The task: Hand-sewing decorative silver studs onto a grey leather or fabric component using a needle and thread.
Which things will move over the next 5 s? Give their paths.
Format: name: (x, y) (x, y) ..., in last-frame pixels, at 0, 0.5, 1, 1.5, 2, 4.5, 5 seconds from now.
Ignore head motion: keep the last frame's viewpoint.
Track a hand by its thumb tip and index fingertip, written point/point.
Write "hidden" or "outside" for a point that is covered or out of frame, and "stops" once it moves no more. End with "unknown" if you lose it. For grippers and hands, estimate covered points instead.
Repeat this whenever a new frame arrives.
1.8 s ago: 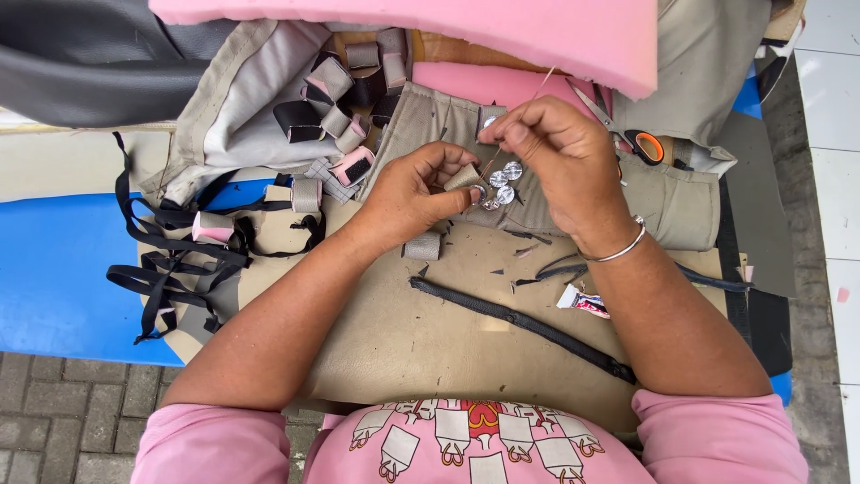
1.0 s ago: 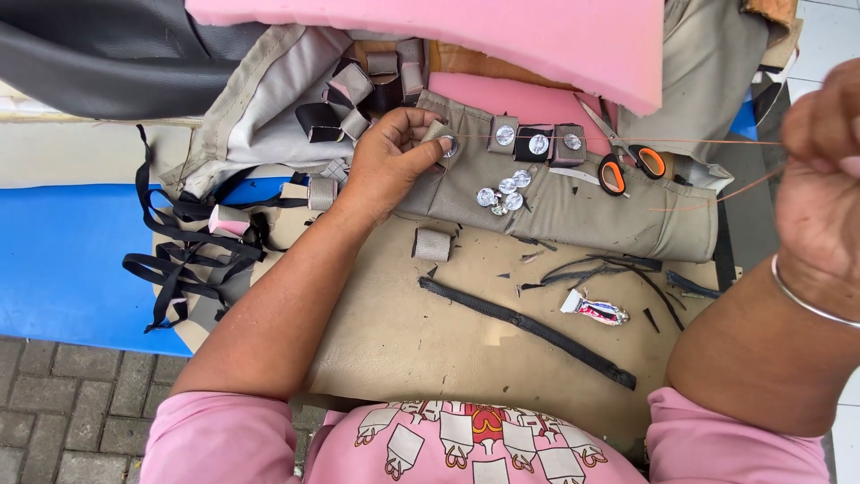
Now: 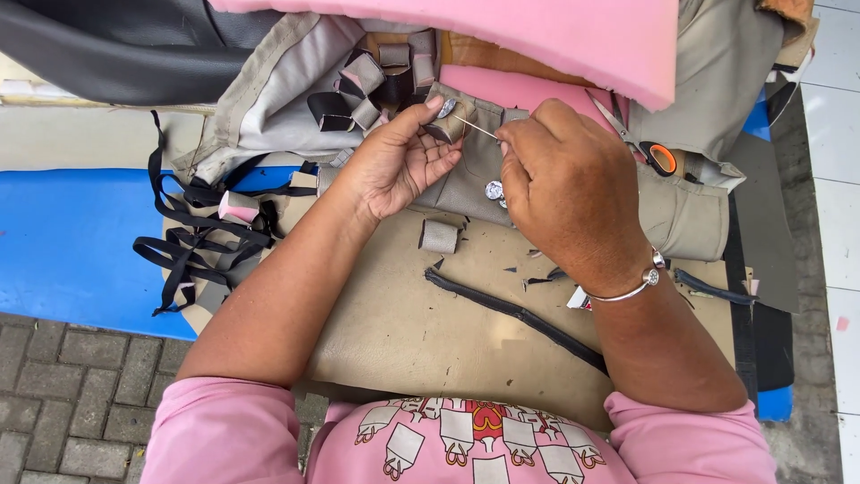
small grey fabric loop with silver stud: (447, 118) (454, 122) (455, 117) (469, 149) (477, 169) (451, 134) (458, 153)
long sewing needle with thread: (480, 129) (477, 130) (450, 109) (485, 87) (524, 64) hidden hidden
left hand: (440, 102)/(447, 110) (443, 107)/(453, 116) (453, 111)/(448, 102) (488, 162)/(485, 135) (491, 184)/(491, 154) (458, 128)/(462, 114) (452, 113)/(485, 132)
right hand: (515, 141)/(506, 139) (509, 146)/(501, 146) (478, 132)/(479, 132) (477, 131)/(476, 117) (508, 100)/(512, 105) unknown

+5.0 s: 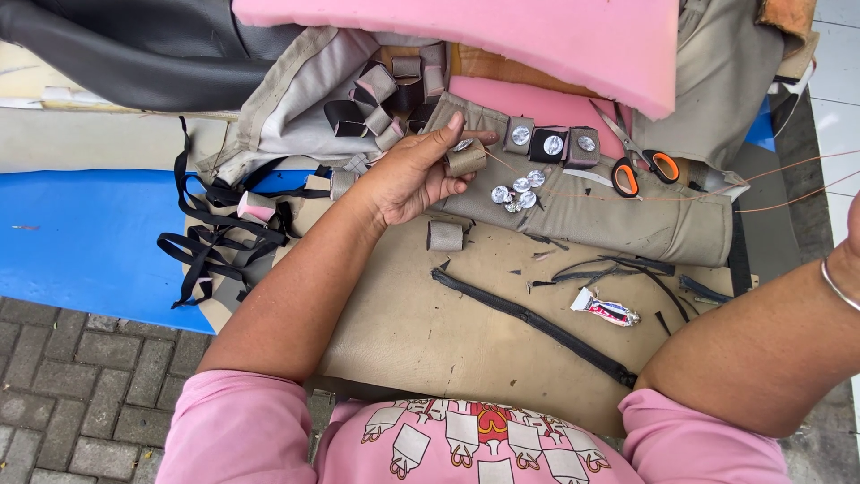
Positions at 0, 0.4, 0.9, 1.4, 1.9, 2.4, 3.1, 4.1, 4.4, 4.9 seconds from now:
small grey fabric loop with silver stud: (465, 156) (464, 157) (471, 149) (466, 141) (471, 140) (468, 139) (492, 129) (490, 121) stops
long sewing needle with thread: hidden hidden hidden hidden (493, 114) (558, 77) (641, 96) (651, 94) (670, 75) (559, 105)
left hand: (460, 117)/(492, 137) (463, 115)/(494, 134) (473, 166)/(486, 130) (477, 162)/(480, 122) (476, 163)/(482, 119) (464, 153)/(479, 121) (486, 135)/(468, 119) (402, 116)/(399, 76) (406, 98)/(388, 72) (439, 85)/(437, 80)

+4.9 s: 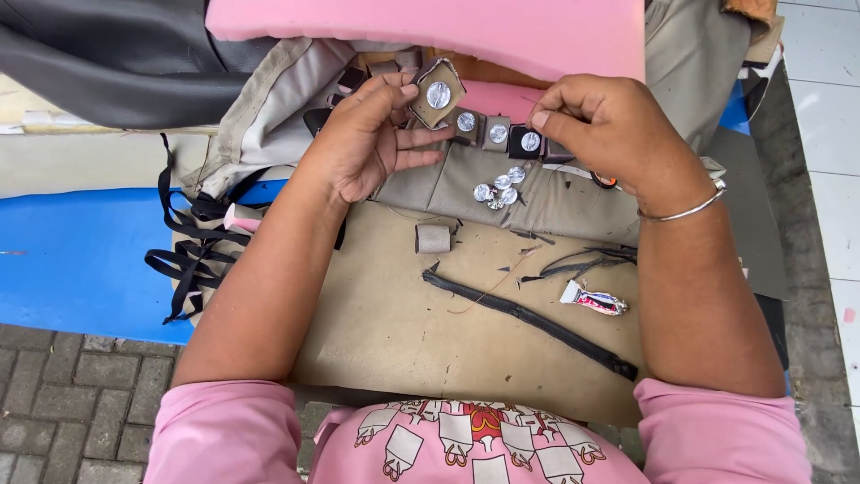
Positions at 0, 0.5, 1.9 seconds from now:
long sewing needle with thread: (532, 104) hidden (499, 220)
larger square padded fabric piece with silver stud: (437, 94) (478, 159) (445, 136)
left hand: (413, 91)/(412, 85) (461, 145)/(471, 142) (425, 116)/(437, 123)
right hand: (537, 118)/(534, 126) (494, 156)/(495, 129) (573, 167)/(566, 147)

